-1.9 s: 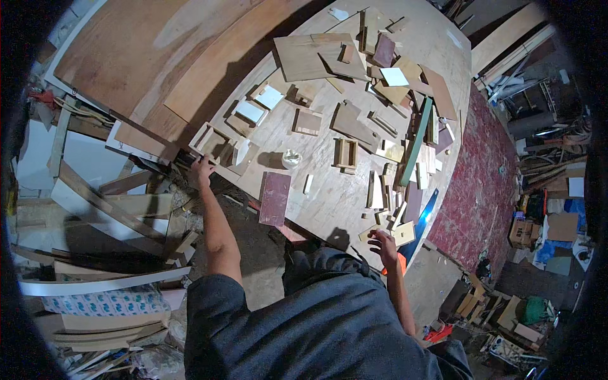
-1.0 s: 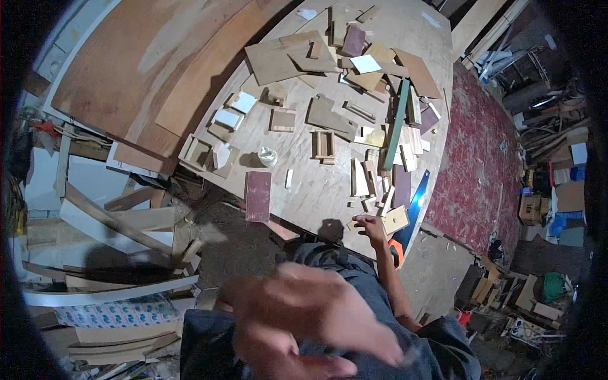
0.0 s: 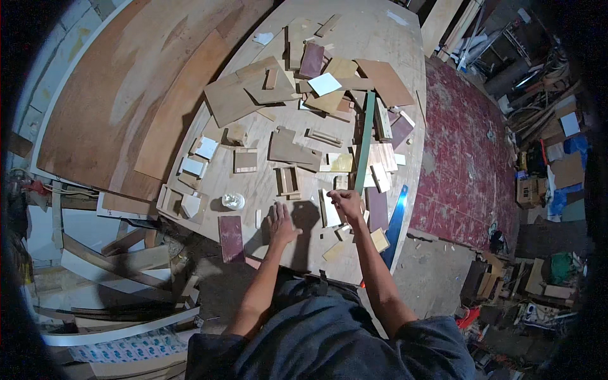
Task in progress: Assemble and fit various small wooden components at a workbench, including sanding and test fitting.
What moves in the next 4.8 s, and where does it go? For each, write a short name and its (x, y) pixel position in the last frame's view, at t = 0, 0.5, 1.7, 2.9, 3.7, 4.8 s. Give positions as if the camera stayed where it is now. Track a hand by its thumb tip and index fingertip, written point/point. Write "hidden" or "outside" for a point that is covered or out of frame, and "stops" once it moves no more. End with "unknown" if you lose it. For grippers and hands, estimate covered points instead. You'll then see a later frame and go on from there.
white-faced square wooden panel: (324, 84) (324, 84) (320, 83) (318, 106) (344, 114) (323, 252)
long brown plywood strip: (351, 84) (351, 84) (351, 84) (352, 87) (359, 97) (346, 104)
yellowish plywood offcut: (325, 101) (325, 101) (337, 104) (357, 115) stops
left hand: (298, 230)/(283, 205) (298, 242)/(281, 205) (299, 247)/(283, 211) (298, 245)/(283, 213) (298, 241)/(288, 213) (316, 252)/(317, 252)
right hand: (330, 192)/(328, 195) (289, 153)/(289, 148) (336, 98)/(342, 83) (330, 113)/(320, 94) (316, 111)/(326, 101) (333, 229)/(318, 228)

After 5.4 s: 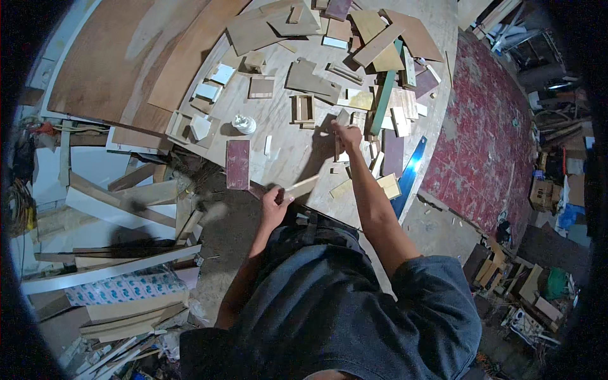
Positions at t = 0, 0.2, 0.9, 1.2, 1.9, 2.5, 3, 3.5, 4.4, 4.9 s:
white-faced square wooden panel: (301, 188) (296, 189) (314, 192) (311, 198) (316, 180) (303, 184) (297, 184) (291, 185) (255, 203) (302, 198)
left hand: (291, 198)/(289, 191) (284, 197)/(286, 192) (299, 186)/(296, 178) (298, 186)/(296, 188) (264, 170)/(254, 159) (304, 185)/(306, 180) (288, 181)/(296, 178) (285, 184)/(286, 180) (247, 207)/(252, 205) (254, 178)/(231, 169)
right hand: (335, 124)/(342, 135) (338, 130)/(343, 136) (325, 188)/(322, 190) (319, 193)/(319, 195) (329, 176)/(327, 182) (332, 173)/(331, 174) (311, 195)/(332, 173) (316, 194)/(319, 188) (257, 166)/(252, 182) (307, 177)/(295, 180)

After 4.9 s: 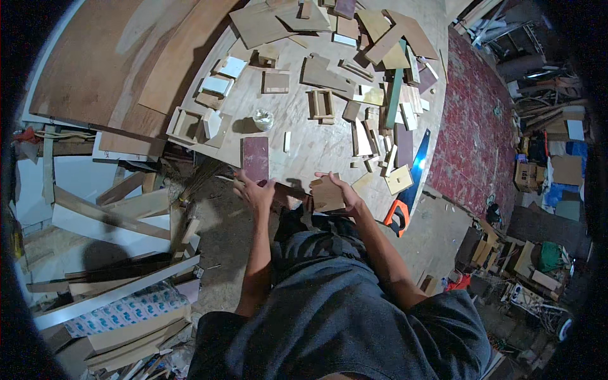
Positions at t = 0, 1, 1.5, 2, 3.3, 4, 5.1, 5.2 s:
white-faced square wooden panel: (327, 194) (320, 167) (314, 162) (316, 160) (317, 155) (308, 168) stops
maroon sanding block: (255, 160) (308, 163) (307, 172) stops
left hand: (267, 179)/(242, 172) (309, 186)/(291, 162) (304, 194)/(290, 168) (305, 193)/(290, 167) (304, 194)/(287, 172) stops
right hand: (331, 172)/(316, 176) (307, 177)/(327, 146) (311, 182)/(323, 154) (310, 178)/(320, 155) (311, 169)/(317, 149) (314, 166)/(321, 149) (304, 175)/(322, 152) (305, 176)/(321, 152)

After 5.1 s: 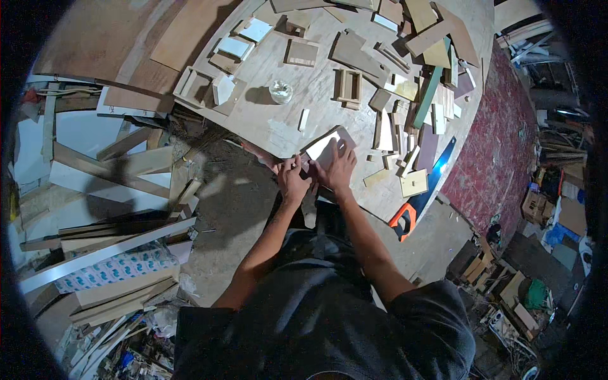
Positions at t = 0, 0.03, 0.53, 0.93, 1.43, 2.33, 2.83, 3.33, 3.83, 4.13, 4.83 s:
white-faced square wooden panel: (324, 149) (324, 149) (325, 148) (330, 143) (321, 150) (317, 147) (317, 155) (321, 149) (336, 137) (314, 151) (314, 154)
left hand: (313, 179)/(300, 156) (313, 179)/(300, 156) (314, 180)/(297, 155) (314, 180)/(300, 157) (313, 179)/(299, 157) (311, 177)/(287, 152) (301, 167)/(295, 158) stops
right hand: (318, 160)/(341, 138) (318, 161)/(340, 139) (320, 161)/(336, 137) (322, 157)/(341, 134) (318, 162)/(334, 138) (312, 161)/(329, 138) (314, 167)/(329, 144) (319, 163)/(335, 139) (325, 153)/(340, 131) (315, 165)/(325, 139) (314, 165)/(327, 140)

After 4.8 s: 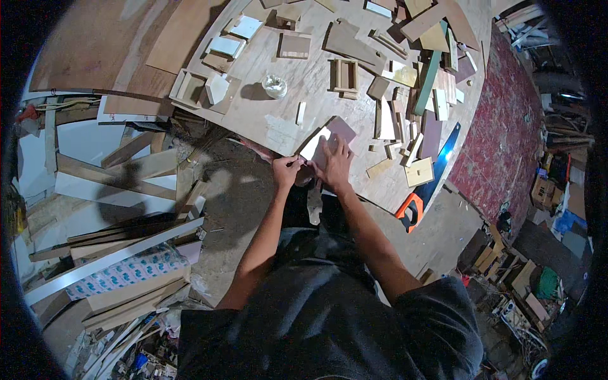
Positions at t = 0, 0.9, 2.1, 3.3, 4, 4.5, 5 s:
white-faced square wooden panel: (316, 146) (338, 128) (335, 123) (317, 142) (312, 144) (335, 122) (336, 126)
maroon sanding block: (329, 141) (321, 150) (324, 149) (332, 137) (331, 137) (326, 150) (327, 149)
left hand: (302, 159)/(298, 155) (304, 158)/(300, 154) (311, 163)/(305, 156) (317, 173)/(302, 156) stops
right hand: (317, 158)/(329, 131) (332, 142)/(347, 119) (327, 139)/(343, 115) (317, 157)/(325, 130) (316, 157)/(322, 129) (331, 139)/(339, 114) (327, 145)/(337, 120)

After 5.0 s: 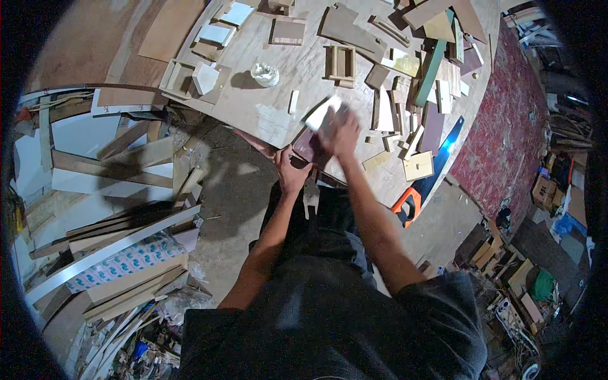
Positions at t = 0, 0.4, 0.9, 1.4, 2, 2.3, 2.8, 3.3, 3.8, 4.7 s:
white-faced square wooden panel: (324, 115) (317, 127) (306, 134) (334, 103) (301, 140) (313, 131) (357, 138) (372, 160) (368, 162) (337, 168)
maroon sanding block: (315, 140) (321, 132) (321, 126) (316, 137) (316, 127) (316, 133) (321, 133) (291, 146) (230, 127) (238, 119)
left hand: (306, 163)/(289, 147) (306, 162)/(288, 146) (307, 164)/(290, 146) (309, 164)/(291, 147) (305, 163)/(289, 146) (306, 162)/(288, 145) (319, 163)/(296, 136) (294, 169)/(274, 147) (255, 143)/(227, 142) (332, 161)/(334, 155)
right hand: (315, 135)/(325, 109) (311, 145)/(319, 118) (311, 149)/(314, 121) (324, 125)/(334, 98) (305, 151)/(311, 124) (312, 147)/(319, 121) (357, 137)/(373, 130) (387, 162)/(386, 166) (382, 166)/(383, 167) (352, 188)/(352, 183)

